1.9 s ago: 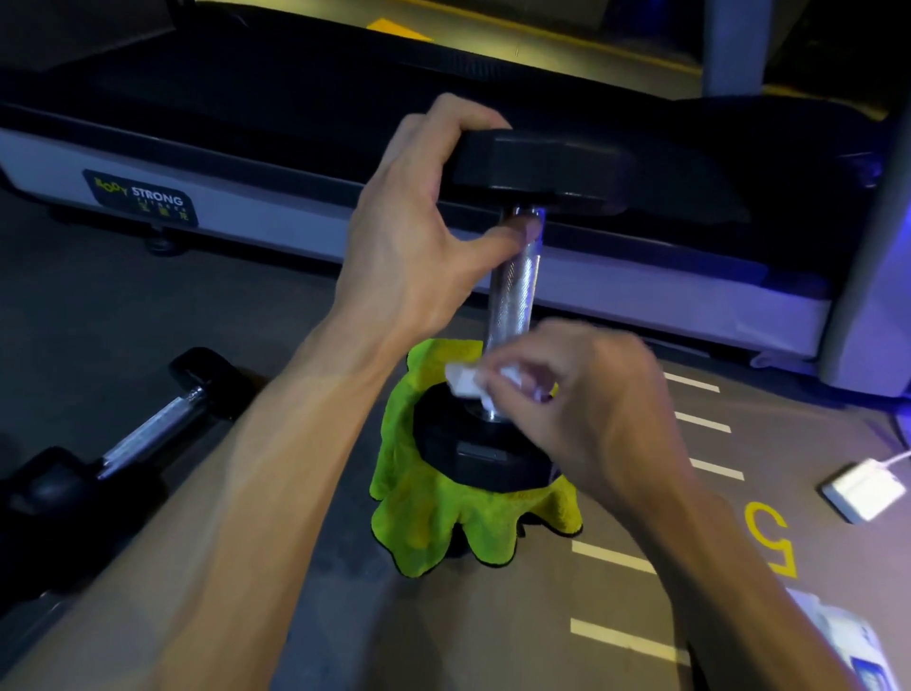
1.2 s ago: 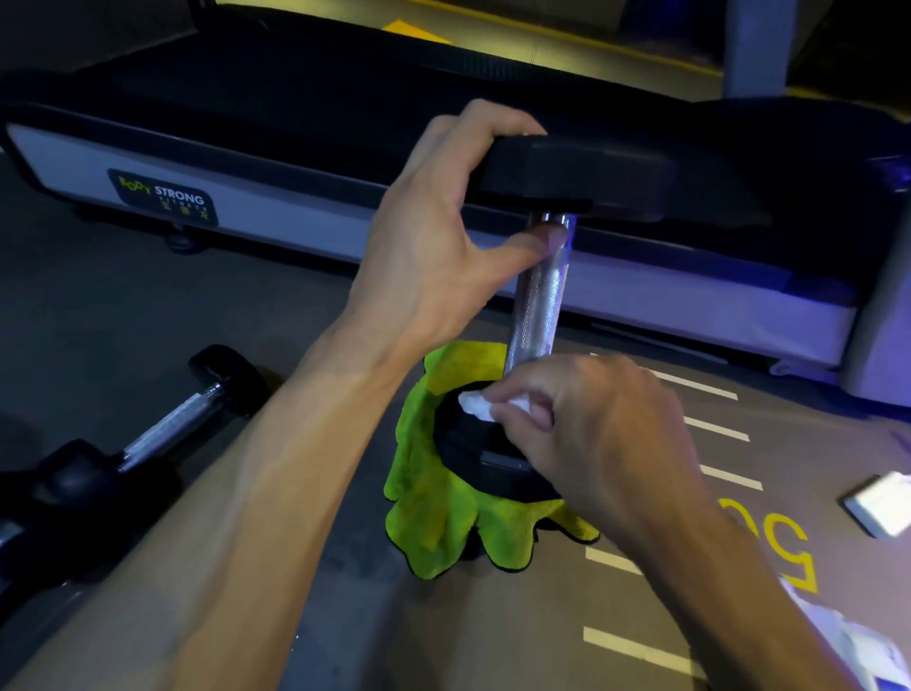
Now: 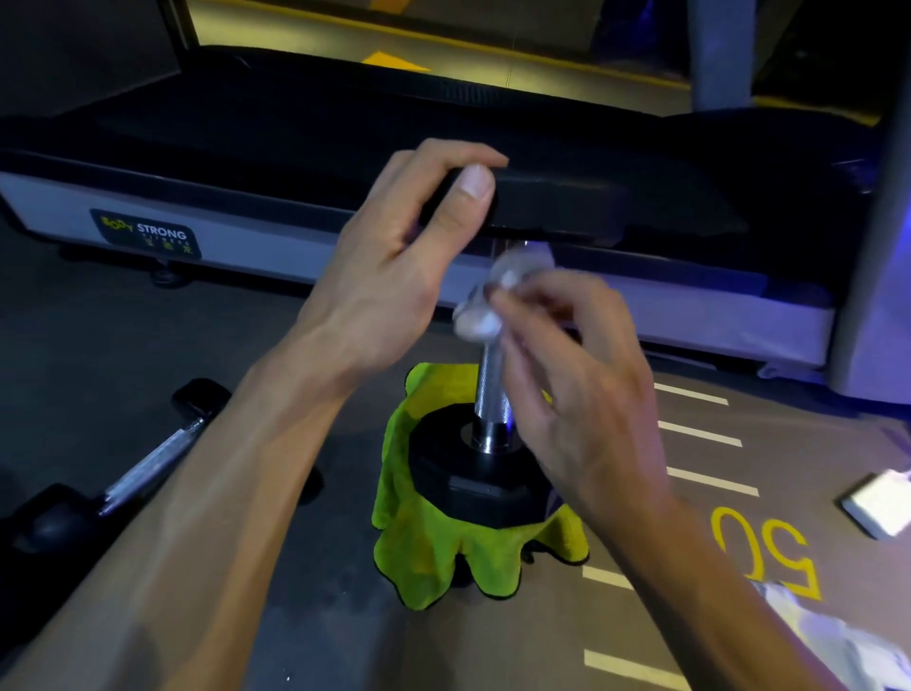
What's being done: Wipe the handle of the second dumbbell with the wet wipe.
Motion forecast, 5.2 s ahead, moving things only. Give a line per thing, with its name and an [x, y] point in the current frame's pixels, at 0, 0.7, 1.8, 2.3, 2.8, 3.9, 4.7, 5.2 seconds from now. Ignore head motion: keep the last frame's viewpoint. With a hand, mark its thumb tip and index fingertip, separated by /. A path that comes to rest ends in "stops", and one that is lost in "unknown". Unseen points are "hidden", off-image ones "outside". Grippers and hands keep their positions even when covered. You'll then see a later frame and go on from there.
black dumbbell with chrome handle: [501, 346] [503, 349] [504, 349] [506, 352] [503, 363] [507, 375] [503, 357] [502, 353]
white wet wipe: [498, 292] [488, 301] [513, 295] [514, 353] [484, 455] [517, 466] [495, 446] [488, 437]
left hand: [472, 174]/[506, 165] [486, 182]/[515, 169] [476, 183]/[505, 172] [478, 188]/[505, 178] [479, 201]/[504, 190] [497, 210]/[521, 201] [490, 183]/[511, 191] [474, 188]/[503, 188]
right hand: [523, 334]/[510, 290] [484, 362]/[500, 291] [494, 374]/[525, 272] [523, 415]/[501, 340] [519, 471]/[488, 456] [507, 471]/[508, 463] [490, 453]/[512, 447] [476, 441]/[498, 440]

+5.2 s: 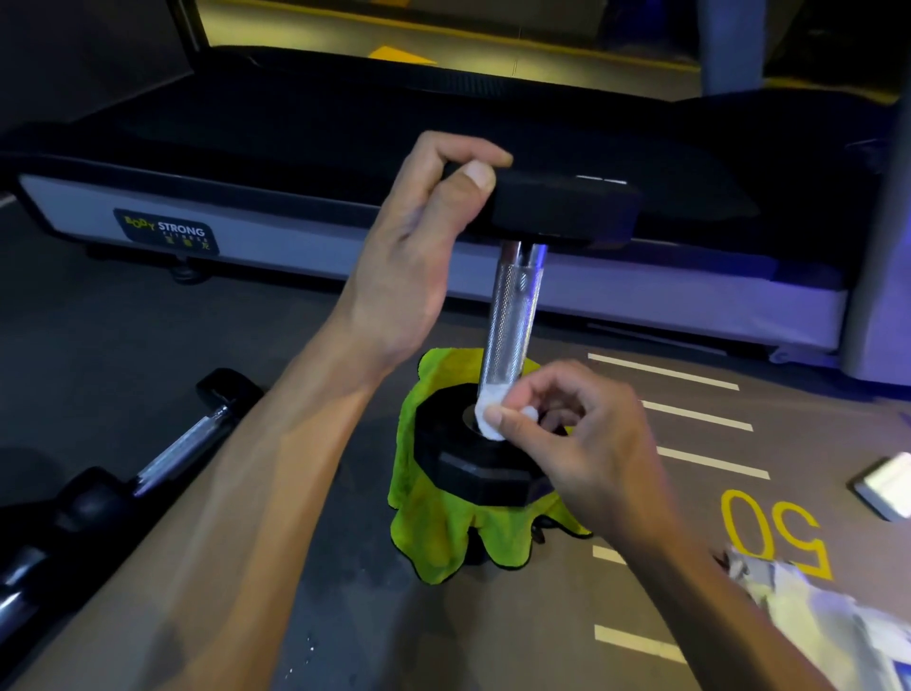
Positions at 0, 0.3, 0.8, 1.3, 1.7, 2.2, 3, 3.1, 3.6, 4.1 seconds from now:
black dumbbell with chrome handle: [510, 329] [509, 323] [508, 325] [506, 321] [505, 321] [503, 321] [506, 332] [507, 334] [492, 322] [500, 332]
white wet wipe: [498, 410] [512, 340] [521, 324] [532, 267] [514, 255] [515, 289] [541, 309] [546, 280] [483, 400] [487, 424]
left hand: [481, 173]/[509, 173] [478, 163]/[511, 165] [476, 163]/[509, 164] [475, 162]/[507, 163] [477, 162]/[507, 164] [468, 160]/[499, 161] [472, 174]/[505, 169] [474, 177]/[511, 173] [436, 166]/[480, 165] [457, 171]/[498, 176]
right hand: [486, 415]/[508, 413] [509, 346]/[529, 341] [507, 349]/[535, 309] [530, 280]/[547, 254] [511, 313]/[492, 284] [529, 343]/[500, 299] [544, 332]/[518, 316] [552, 311]/[523, 299] [477, 428]/[474, 424] [484, 434]/[473, 439]

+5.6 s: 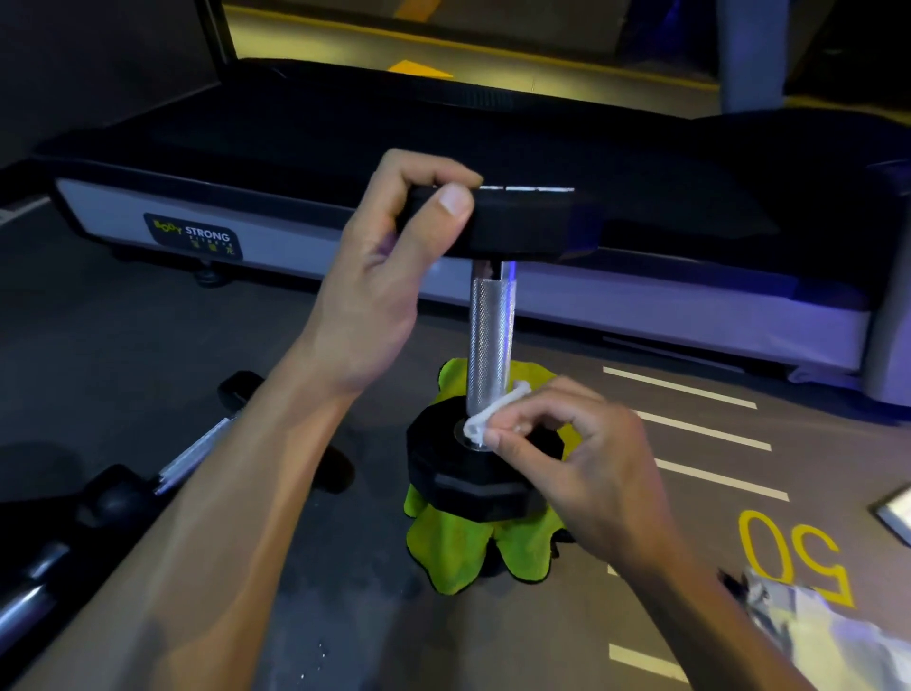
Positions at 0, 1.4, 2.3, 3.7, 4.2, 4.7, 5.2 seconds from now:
white wet wipe: [492, 413] [497, 286] [494, 287] [508, 342] [484, 441] [566, 384] [496, 380]
right hand: [488, 435]/[491, 433] [510, 298]/[519, 298] [480, 377]/[475, 317] [508, 363]/[484, 361] [504, 458]/[476, 452] [595, 378]/[566, 374] [509, 402]/[505, 351]

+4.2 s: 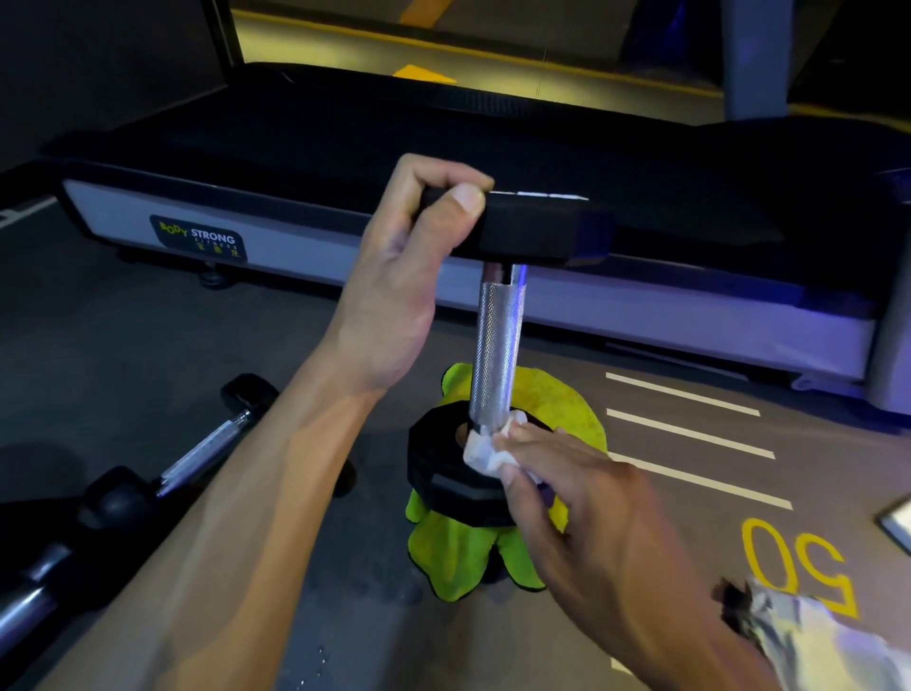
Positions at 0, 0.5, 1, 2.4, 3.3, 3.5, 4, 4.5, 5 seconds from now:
white wet wipe: [490, 447] [572, 392] [502, 386] [474, 426] [492, 423] [483, 417] [492, 407] [488, 410] [487, 411]
left hand: [478, 192]/[492, 193] [467, 206]/[485, 196] [471, 189]/[486, 187] [483, 193]/[493, 193] [491, 200]/[500, 197] [498, 200]/[505, 198] [501, 198]/[509, 193] [479, 203]/[494, 197] [480, 195]/[491, 191]
right hand: [509, 464]/[481, 458] [601, 386]/[572, 381] [514, 409]/[511, 358] [484, 453]/[465, 432] [454, 418]/[498, 342] [473, 433]/[477, 369] [456, 415]/[493, 344] [483, 413]/[506, 427] [477, 419]/[471, 405]

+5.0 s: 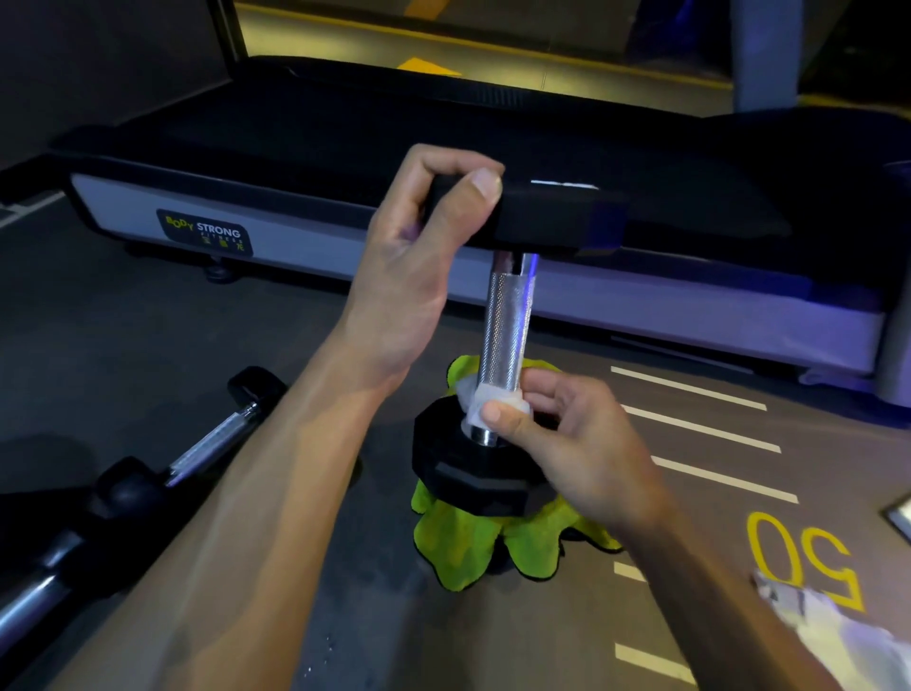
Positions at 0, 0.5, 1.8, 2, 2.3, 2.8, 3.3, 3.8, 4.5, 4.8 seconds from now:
black dumbbell with chrome handle: [504, 338] [508, 338] [507, 338] [505, 338] [508, 338] [527, 344] [531, 350] [534, 352] [534, 340] [539, 344]
white wet wipe: [492, 402] [487, 380] [509, 355] [516, 347] [523, 356] [535, 364] [530, 361] [528, 351] [542, 321] [579, 289]
left hand: [487, 182]/[498, 179] [493, 181]/[509, 177] [500, 186]/[508, 182] [494, 183]/[502, 182] [501, 183]/[509, 182] [559, 196]/[558, 193] [573, 206]/[568, 194] [569, 204]/[563, 193] [564, 189]/[559, 184] [571, 187]/[561, 184]
right hand: [483, 409]/[477, 395] [490, 393]/[470, 371] [497, 353]/[479, 346] [522, 337]/[479, 342] [530, 311]/[480, 333] [598, 267]/[507, 326] [575, 290]/[507, 291] [551, 298]/[513, 295] [565, 300]/[522, 306] [555, 257]/[532, 265]

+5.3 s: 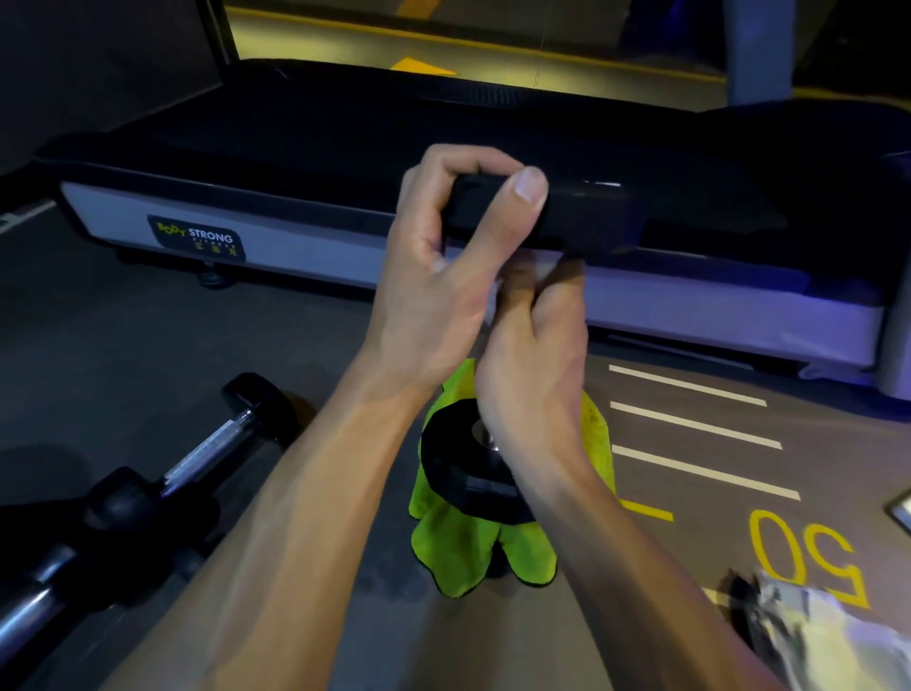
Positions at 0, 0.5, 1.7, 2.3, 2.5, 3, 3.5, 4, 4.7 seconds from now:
black dumbbell with chrome handle: [515, 345] [482, 335] [486, 336] [486, 340] [480, 337] [482, 337] [472, 332] [480, 341] [487, 358]
white wet wipe: [521, 271] [490, 318] [484, 408] [502, 266] [480, 301] [495, 282] [473, 306] [489, 404] [507, 393]
left hand: [528, 181]/[524, 182] [444, 180]/[450, 184] [447, 191]/[456, 186] [445, 196]/[455, 188] [435, 189]/[446, 186] [450, 188]/[452, 188] [425, 183]/[434, 176] [445, 198]/[444, 181] [491, 330]/[501, 356]
right hand: [527, 253]/[510, 245] [517, 267]/[454, 362] [483, 429]/[472, 421] [471, 277]/[462, 263] [438, 338]/[486, 268] [489, 264]/[454, 274] [449, 379]/[447, 311] [505, 441]/[449, 428] [511, 435]/[476, 476]

